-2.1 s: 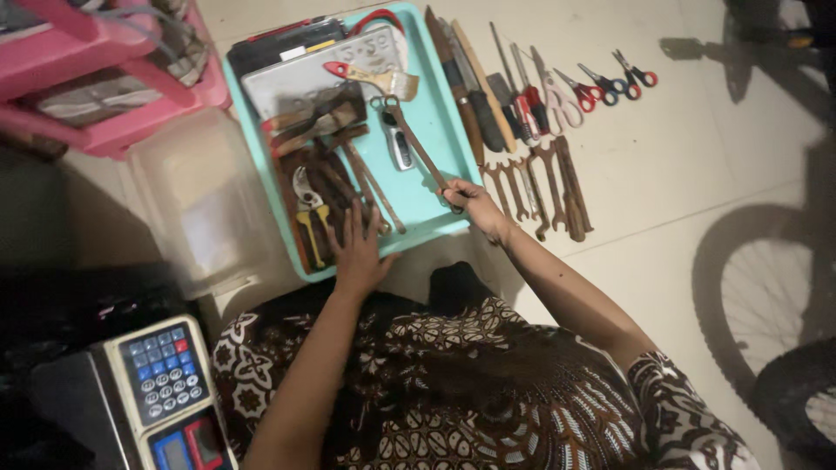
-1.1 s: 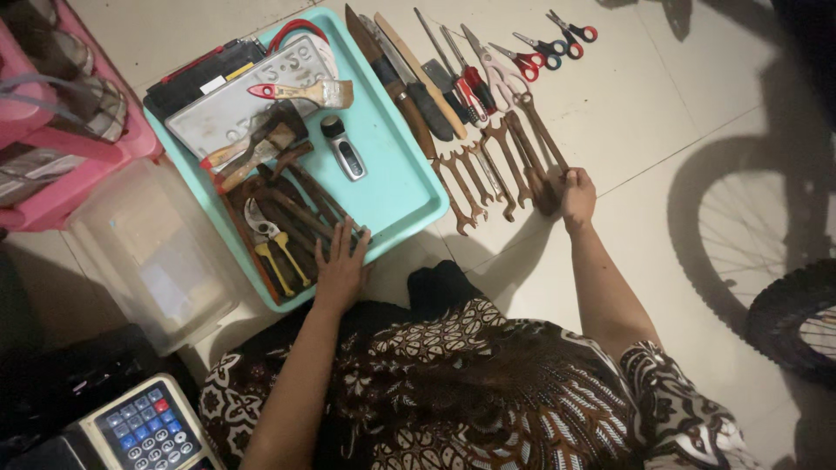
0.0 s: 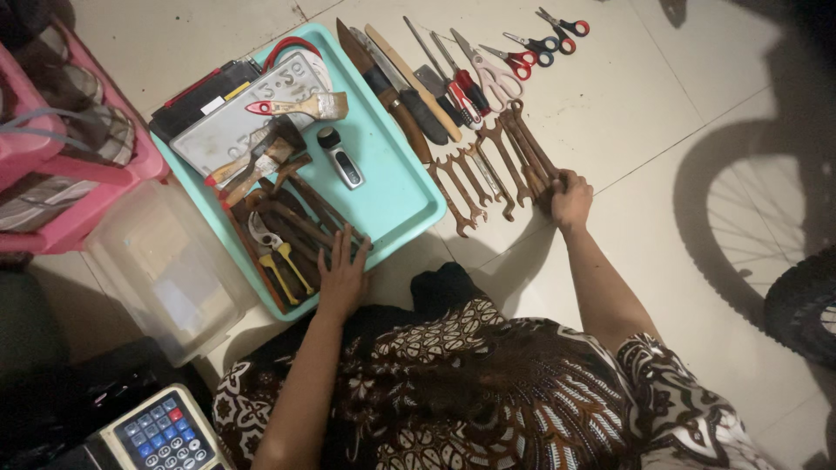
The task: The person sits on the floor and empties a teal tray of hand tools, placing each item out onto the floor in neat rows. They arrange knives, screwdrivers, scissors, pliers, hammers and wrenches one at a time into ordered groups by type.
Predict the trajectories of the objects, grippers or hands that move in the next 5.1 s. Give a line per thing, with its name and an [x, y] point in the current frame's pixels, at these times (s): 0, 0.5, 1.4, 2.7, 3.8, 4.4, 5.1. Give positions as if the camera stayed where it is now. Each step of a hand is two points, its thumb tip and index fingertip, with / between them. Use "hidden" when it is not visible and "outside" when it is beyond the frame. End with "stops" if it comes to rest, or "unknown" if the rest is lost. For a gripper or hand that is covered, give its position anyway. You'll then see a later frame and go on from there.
rusty ring wrench: [536, 145] [531, 144] [523, 162] stops
rusty claw hammer: [315, 200] [315, 200] [315, 200] [321, 192] [408, 154] [529, 156] [550, 154]
left hand: [369, 272]/[367, 239] [369, 270]/[366, 238] [352, 269]/[358, 238] [357, 266]/[356, 248] [368, 274]/[361, 239] [382, 268]/[388, 235] [383, 261]/[398, 234]
right hand: [558, 182]/[561, 173] [549, 173]/[558, 155] [372, 235]/[358, 227] [363, 218]/[363, 205] [447, 190]/[448, 184] [555, 190]/[559, 190] [570, 186]/[576, 186]

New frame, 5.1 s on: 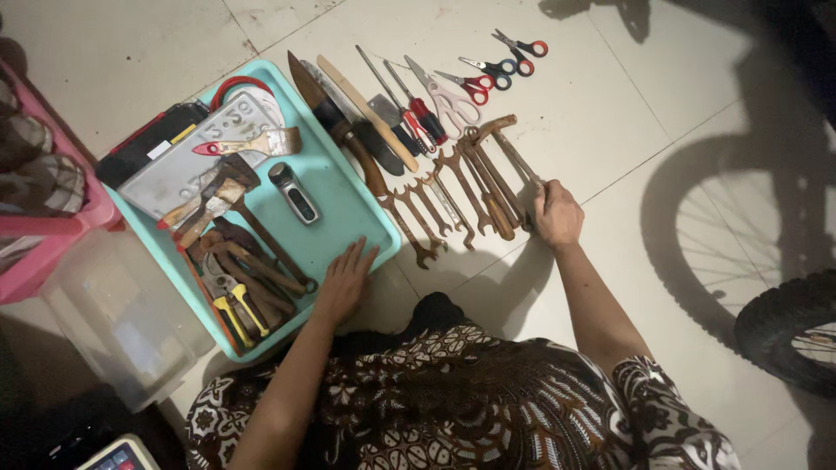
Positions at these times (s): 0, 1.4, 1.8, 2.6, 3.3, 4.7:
rusty pincers: [259, 268] [259, 268] [259, 268] [259, 268] [254, 263] [268, 251]
left hand: [360, 274]/[374, 246] [361, 277]/[375, 246] [365, 277]/[364, 244] [341, 289]/[301, 256] [288, 290]/[244, 276] [284, 292]/[250, 274]
right hand: [541, 191]/[547, 190] [534, 194]/[540, 180] [493, 182]/[491, 170] [353, 247]/[342, 243] [322, 280]/[300, 265] [303, 273]/[310, 257]

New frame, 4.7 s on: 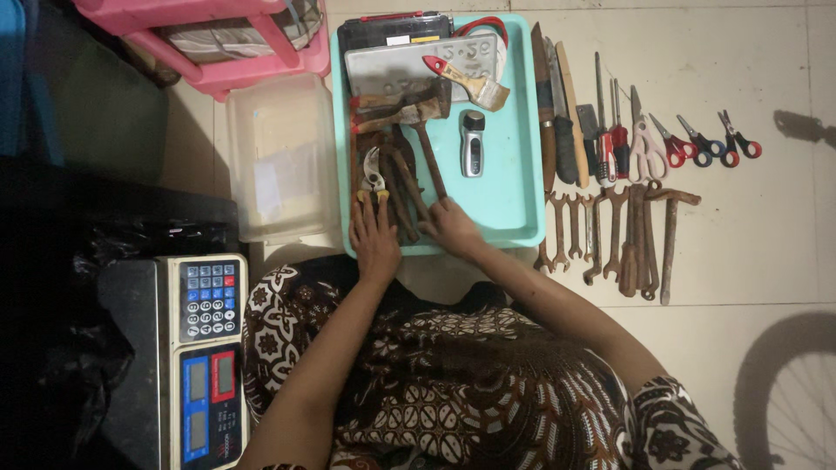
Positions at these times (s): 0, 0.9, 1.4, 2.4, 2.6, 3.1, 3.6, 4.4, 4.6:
rusty pincers: [405, 187] [457, 183] [563, 182] [708, 254] [707, 254] [713, 250] [709, 248] stops
left hand: [393, 228]/[380, 196] [411, 218]/[387, 185] [461, 262]/[481, 226] [474, 261]/[496, 229] stops
right hand: [420, 223]/[432, 214] [499, 213]/[487, 225] [599, 226]/[578, 230] [721, 307]/[699, 301] [724, 305]/[702, 299] [742, 297]/[720, 291] [736, 297]/[716, 289] [730, 291]/[713, 288] [719, 278]/[717, 278]

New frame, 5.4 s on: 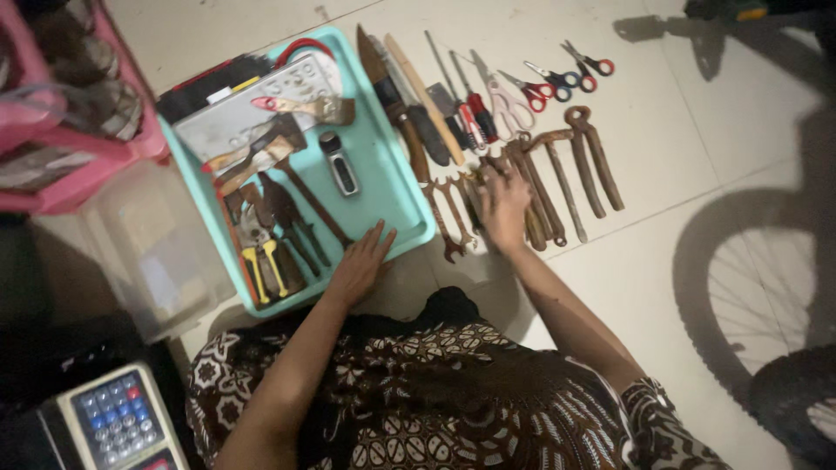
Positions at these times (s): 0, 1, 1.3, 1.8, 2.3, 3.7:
long dark rusty wrench: [316, 205] [316, 205] [325, 189] [338, 194] [370, 183] [630, 165]
left hand: [387, 263]/[391, 230] [357, 275]/[345, 240] [358, 272]/[347, 240] [361, 274]/[353, 239] [364, 273]/[359, 237] [397, 271]/[406, 235]
right hand: [483, 189]/[486, 170] [367, 241]/[356, 238] [362, 233]/[360, 224] [363, 219]/[359, 213] [427, 192]/[411, 194] [665, 209]/[648, 203]

